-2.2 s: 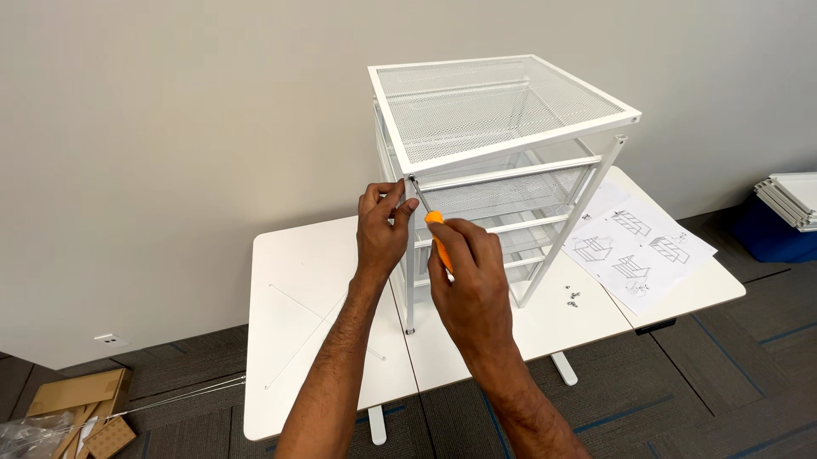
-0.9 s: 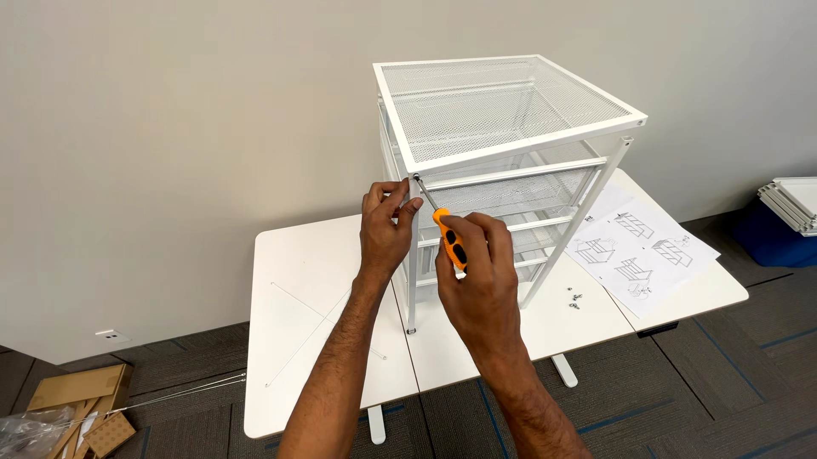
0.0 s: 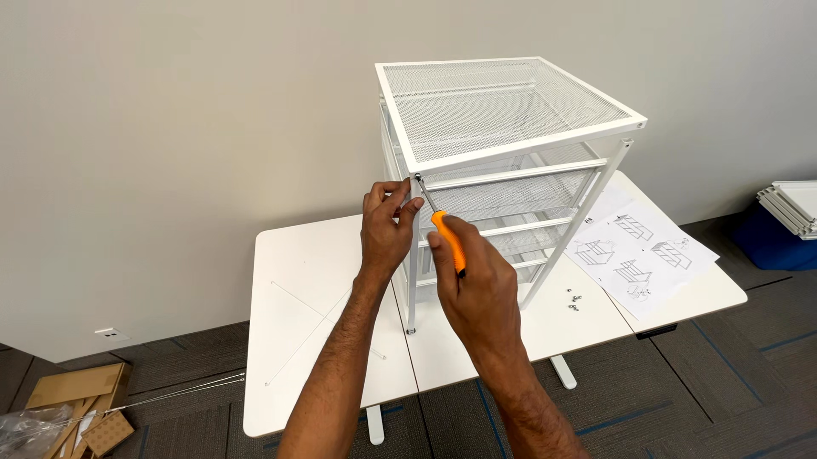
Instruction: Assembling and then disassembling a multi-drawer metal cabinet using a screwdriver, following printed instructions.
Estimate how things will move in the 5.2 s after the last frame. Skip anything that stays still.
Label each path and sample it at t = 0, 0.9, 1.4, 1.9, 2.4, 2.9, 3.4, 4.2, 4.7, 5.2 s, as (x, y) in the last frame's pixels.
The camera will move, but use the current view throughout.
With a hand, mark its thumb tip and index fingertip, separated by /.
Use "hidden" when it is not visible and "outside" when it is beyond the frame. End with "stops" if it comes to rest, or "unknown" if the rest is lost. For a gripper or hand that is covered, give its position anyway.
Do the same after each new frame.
right hand: (433, 235)/(442, 219) (440, 239)/(451, 212) (449, 233)/(452, 220) (447, 237)/(457, 211) (452, 246)/(449, 213) (449, 248)/(446, 219) (443, 241)/(436, 230) (430, 246)/(429, 240) (453, 248)/(441, 233) (438, 242)/(444, 217)

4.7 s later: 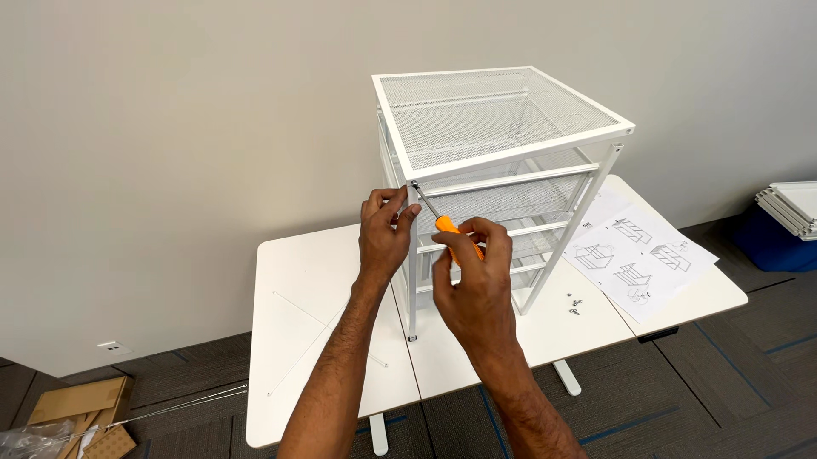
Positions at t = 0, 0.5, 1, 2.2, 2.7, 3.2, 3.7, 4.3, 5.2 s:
orange-handled screwdriver: (446, 226) (438, 226) (442, 227) (449, 232) (446, 239) (454, 308) (491, 353) (561, 369) (612, 344)
small metal screw: (415, 186) (414, 185) (414, 186) (414, 188) (410, 195) (409, 274) (472, 321) (550, 328) (585, 318)
left hand: (418, 205)/(409, 185) (417, 205)/(407, 183) (409, 196)/(409, 186) (411, 192)/(407, 190) (409, 198)/(404, 194) (409, 281)/(405, 275) (482, 329)/(468, 315) (499, 382)/(496, 374) (601, 349)/(591, 320)
right hand: (450, 253)/(438, 238) (435, 247)/(440, 222) (440, 247)/(438, 230) (456, 263)/(454, 232) (456, 270)/(453, 239) (467, 330)/(466, 305) (497, 371)/(490, 352) (563, 383)/(560, 368) (626, 354)/(615, 343)

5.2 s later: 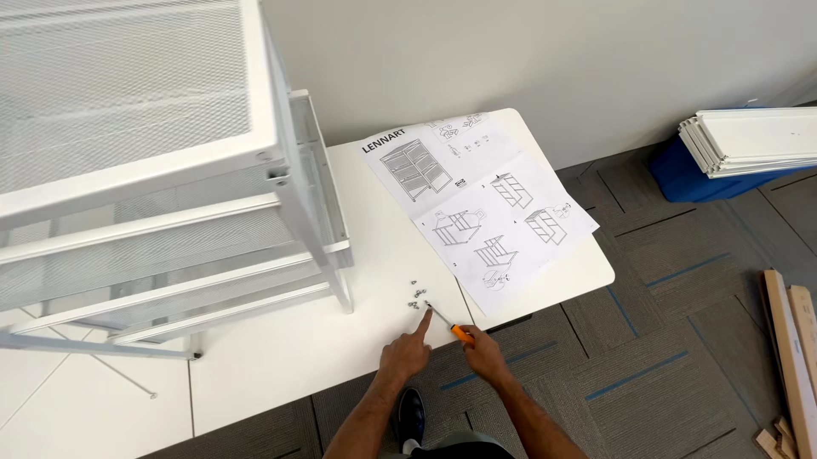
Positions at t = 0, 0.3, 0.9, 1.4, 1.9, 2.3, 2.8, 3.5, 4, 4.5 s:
orange-handled screwdriver: (454, 329) (454, 325) (464, 327) (408, 344) (356, 360) (412, 138) (347, 79) (417, 306) (582, 369) (663, 400)
white mesh top panel: (115, 83) (115, 83) (115, 83) (115, 83) (115, 83) (115, 83) (36, 33) outside (239, 417) (472, 343)
left hand: (430, 346)/(429, 309) (428, 336)/(428, 300) (421, 340)/(421, 307) (313, 373)/(316, 353) (87, 378)/(84, 349) outside outside outside outside (319, 442)/(300, 393)
right hand: (465, 343)/(460, 326) (464, 336)/(459, 322) (466, 336)/(466, 329) (407, 353)/(404, 353) (334, 349)/(341, 374) (371, 95)/(357, 122) (273, 59)/(322, 97) (348, 332)/(383, 292) unknown

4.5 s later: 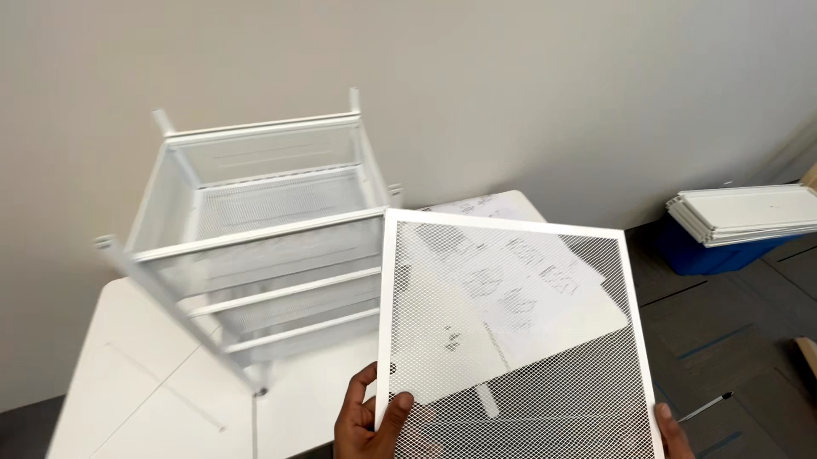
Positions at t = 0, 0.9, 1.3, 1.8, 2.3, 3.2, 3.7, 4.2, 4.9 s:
orange-handled screwdriver: (696, 413) (642, 332) (617, 338) (588, 299) (581, 304) (520, 338) (450, 348) (429, 268) (429, 263)
white mesh top panel: (513, 351) (547, 283) (529, 286) (509, 268) (501, 272) stops
white metal cabinet frame: (274, 261) (274, 261) (274, 261) (274, 261) (274, 261) (274, 261) (274, 261) (295, 265) (296, 262)
left hand: (408, 393)/(388, 365) (528, 350)/(543, 343) (471, 327)/(456, 317) (470, 314)/(455, 304) (470, 322)/(456, 313) (412, 380)/(400, 362) (242, 423)/(229, 397) (187, 295)/(147, 280) (173, 301)/(157, 290)
right hand: (682, 415)/(647, 416) (613, 320)/(613, 330) (597, 324)/(584, 316) (572, 296)/(573, 293) (567, 305)/(564, 301) (513, 336)/(510, 330) (433, 335)/(423, 329) (395, 262)/(412, 242) (396, 260)/(417, 239)

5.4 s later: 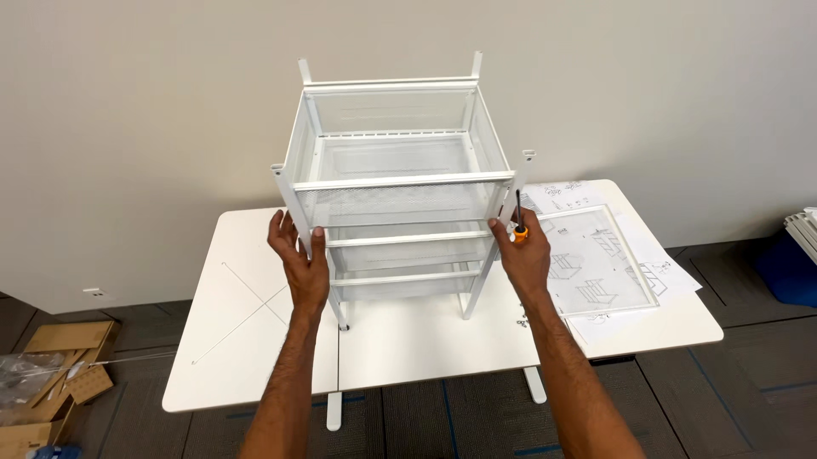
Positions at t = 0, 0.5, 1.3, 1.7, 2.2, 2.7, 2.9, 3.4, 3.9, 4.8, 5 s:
orange-handled screwdriver: (521, 229) (522, 236) (506, 282) (567, 240) (542, 165) (543, 184) (538, 210) (526, 247) (465, 214) (490, 327) (548, 401)
white metal cabinet frame: (400, 214) (405, 212) (407, 217) (408, 210) (419, 208) (423, 204) (422, 207) (399, 205) stops
white mesh drawer: (398, 150) (398, 150) (398, 150) (398, 150) (398, 150) (398, 150) (398, 150) (398, 150) (403, 145) (404, 234) (402, 277)
left hand: (318, 229)/(279, 213) (330, 274)/(331, 268) (330, 237)/(323, 223) (387, 287)/(362, 273) (475, 279)/(469, 259) (416, 281)/(407, 260) (369, 274)/(362, 251) (316, 259)/(301, 234) (355, 233)/(335, 194) (295, 281)/(310, 266) (291, 347)/(296, 305)
right hand: (489, 221)/(507, 213) (494, 230)/(507, 229) (476, 266)/(484, 273) (552, 222)/(541, 220) (529, 175)/(525, 155) (525, 182)/(524, 178) (516, 206)/(518, 200) (504, 238)/(499, 224) (459, 211)/(464, 177) (470, 322)/(477, 304) (522, 365)/(513, 352)

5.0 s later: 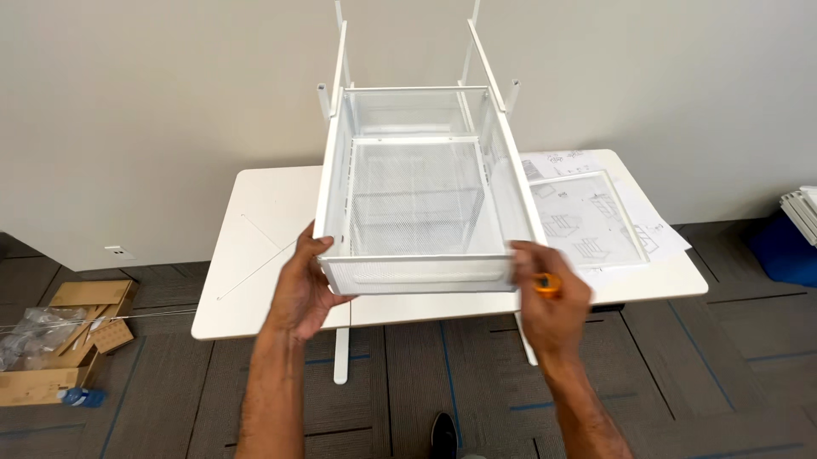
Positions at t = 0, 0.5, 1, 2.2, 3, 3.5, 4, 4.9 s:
orange-handled screwdriver: (545, 283) outside (659, 431) (665, 262) (455, 212) (517, 219) (530, 320) (691, 298)
white mesh drawer: (421, 194) (452, 355) (551, 333) (586, 221) (589, 210) stops
white mesh drawer: (427, 202) (427, 202) (427, 202) (427, 202) (416, 155) (420, 194) (430, 249) (589, 241)
left hand: (329, 237)/(328, 219) (371, 450)/(363, 387) (504, 384)/(484, 335) (553, 249)/(529, 237) (384, 205)/(382, 188) (341, 215)/(332, 214) (370, 329)/(352, 278) (541, 270)/(530, 243)
right hand: (524, 255)/(517, 245) (570, 444)/(565, 426) (636, 423)/(626, 405) (650, 259)/(662, 261) (449, 205)/(451, 184) (498, 204)/(500, 212) (520, 269)/(503, 282) (671, 293)/(667, 283)

